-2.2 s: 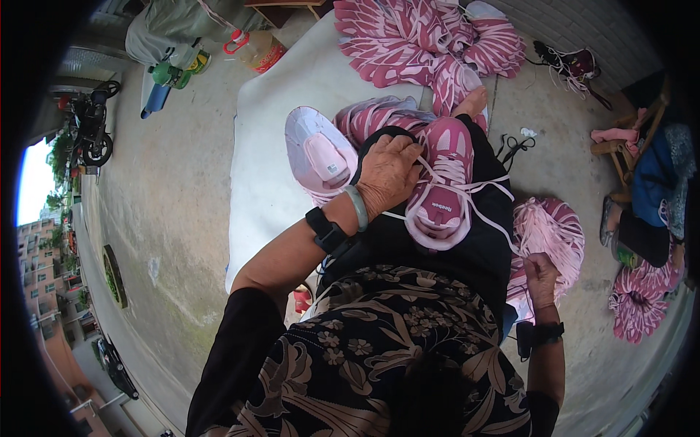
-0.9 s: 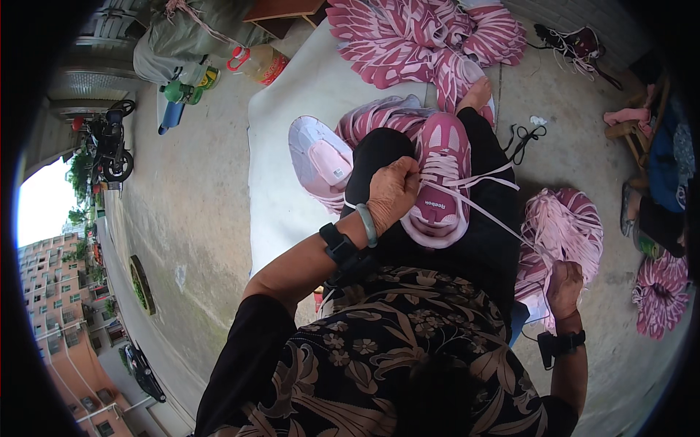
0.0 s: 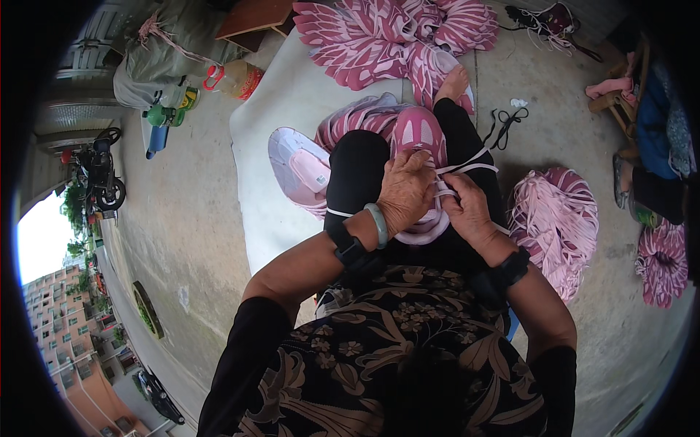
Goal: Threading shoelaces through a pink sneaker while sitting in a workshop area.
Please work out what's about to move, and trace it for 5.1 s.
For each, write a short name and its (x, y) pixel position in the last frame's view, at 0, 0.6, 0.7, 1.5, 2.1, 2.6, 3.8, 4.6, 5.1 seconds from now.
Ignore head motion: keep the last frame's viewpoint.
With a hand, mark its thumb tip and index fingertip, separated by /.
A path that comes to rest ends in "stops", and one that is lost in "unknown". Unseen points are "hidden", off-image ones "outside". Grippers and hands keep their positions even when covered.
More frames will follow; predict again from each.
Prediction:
pale pink shoelace: (441, 178) (423, 180) (423, 179) (419, 181) (415, 180) (420, 179) stops
left hand: (429, 188)/(432, 178) (325, 188)/(322, 184) (265, 200)/(263, 200) (357, 203)/(360, 200) (231, 190)/(229, 190) (281, 219)/(277, 221) (376, 180)/(374, 191) (370, 184)/(372, 183) (387, 177)/(387, 181)
right hand: (450, 194)/(446, 175) (458, 201)/(468, 185) (462, 195)/(470, 181) (476, 213)/(477, 208) (629, 227)/(629, 223) (561, 256)/(565, 251) (455, 177)/(448, 185) (443, 182)/(443, 181) (445, 187)/(459, 192)

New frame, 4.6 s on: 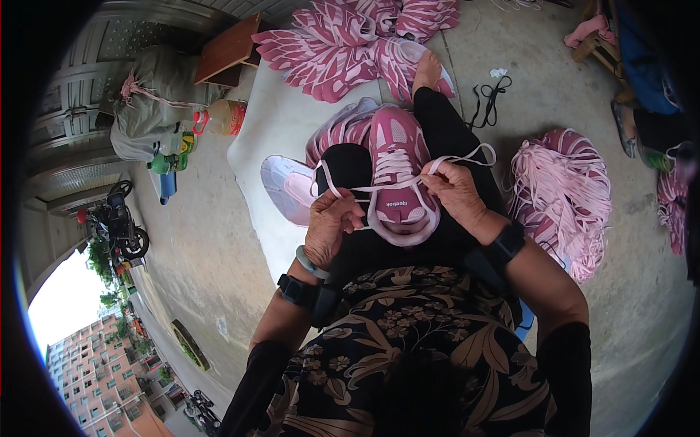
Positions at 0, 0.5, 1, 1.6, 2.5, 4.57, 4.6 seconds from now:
pink sneaker upper: (400, 179) (402, 178) (405, 177) (406, 172) (407, 165) (402, 195) (404, 194)
pale pink shoelace: (397, 182) (401, 179) (411, 177) (412, 172) (398, 153) (431, 176) (428, 176)
left hand: (350, 196)/(352, 195) (366, 185)/(368, 189) (379, 180)/(381, 184) (387, 179)/(384, 178) (415, 181)/(411, 174) (402, 161)/(401, 150) (397, 160)/(396, 150)
right hand: (423, 178)/(422, 176) (426, 182)/(442, 184) (438, 195)/(454, 195) (442, 190)/(457, 194) (407, 182)/(405, 167) (457, 189)/(456, 182) (454, 190)/(453, 182)

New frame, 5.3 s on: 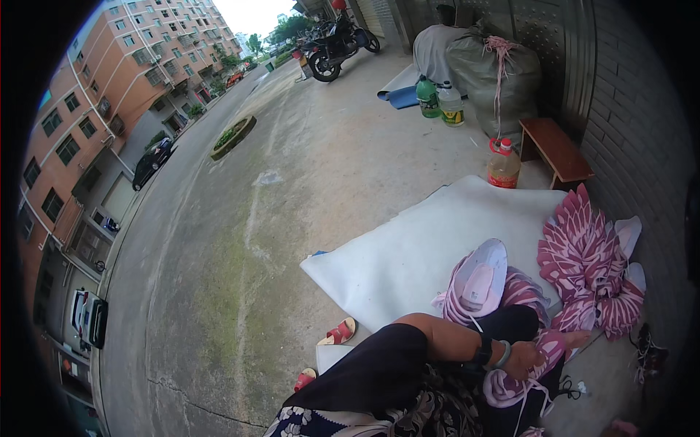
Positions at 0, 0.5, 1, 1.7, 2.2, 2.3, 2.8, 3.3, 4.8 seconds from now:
pale pink shoelace: (530, 385) (542, 398) (529, 381) (531, 382) (522, 372) stops
left hand: (522, 375)/(533, 365) (522, 396)/(528, 387) (520, 373)/(527, 373) (518, 384)/(521, 381) (480, 316)/(482, 316) (456, 294)/(455, 295) (452, 297)/(455, 294) (507, 361)/(513, 356) (520, 364)/(518, 360)
right hand: outside (519, 391)/(536, 383) (516, 391)/(537, 385) (516, 392)/(529, 384) (510, 398)/(540, 393) (513, 398)/(541, 393) (526, 390)/(528, 388) (532, 394)/(528, 395) (520, 387)/(524, 386)

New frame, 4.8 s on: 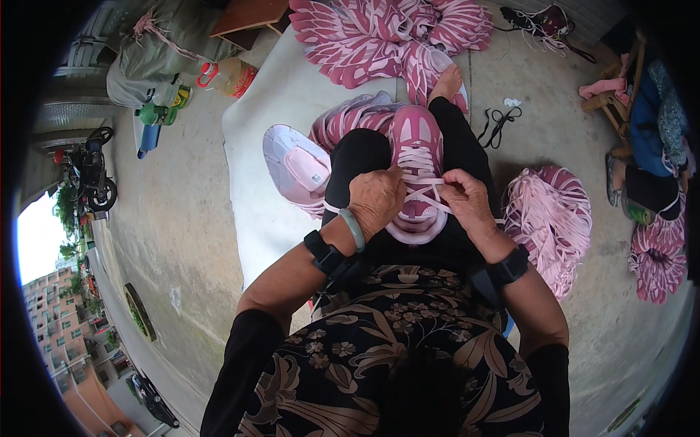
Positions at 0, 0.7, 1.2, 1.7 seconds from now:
left hand: (402, 181)/(396, 181) (383, 171)/(385, 166) (374, 170)/(378, 159) (401, 204)/(403, 192)
right hand: (438, 190)/(441, 184) (451, 192)/(454, 183) (522, 199)/(521, 197) (536, 195)/(539, 201)

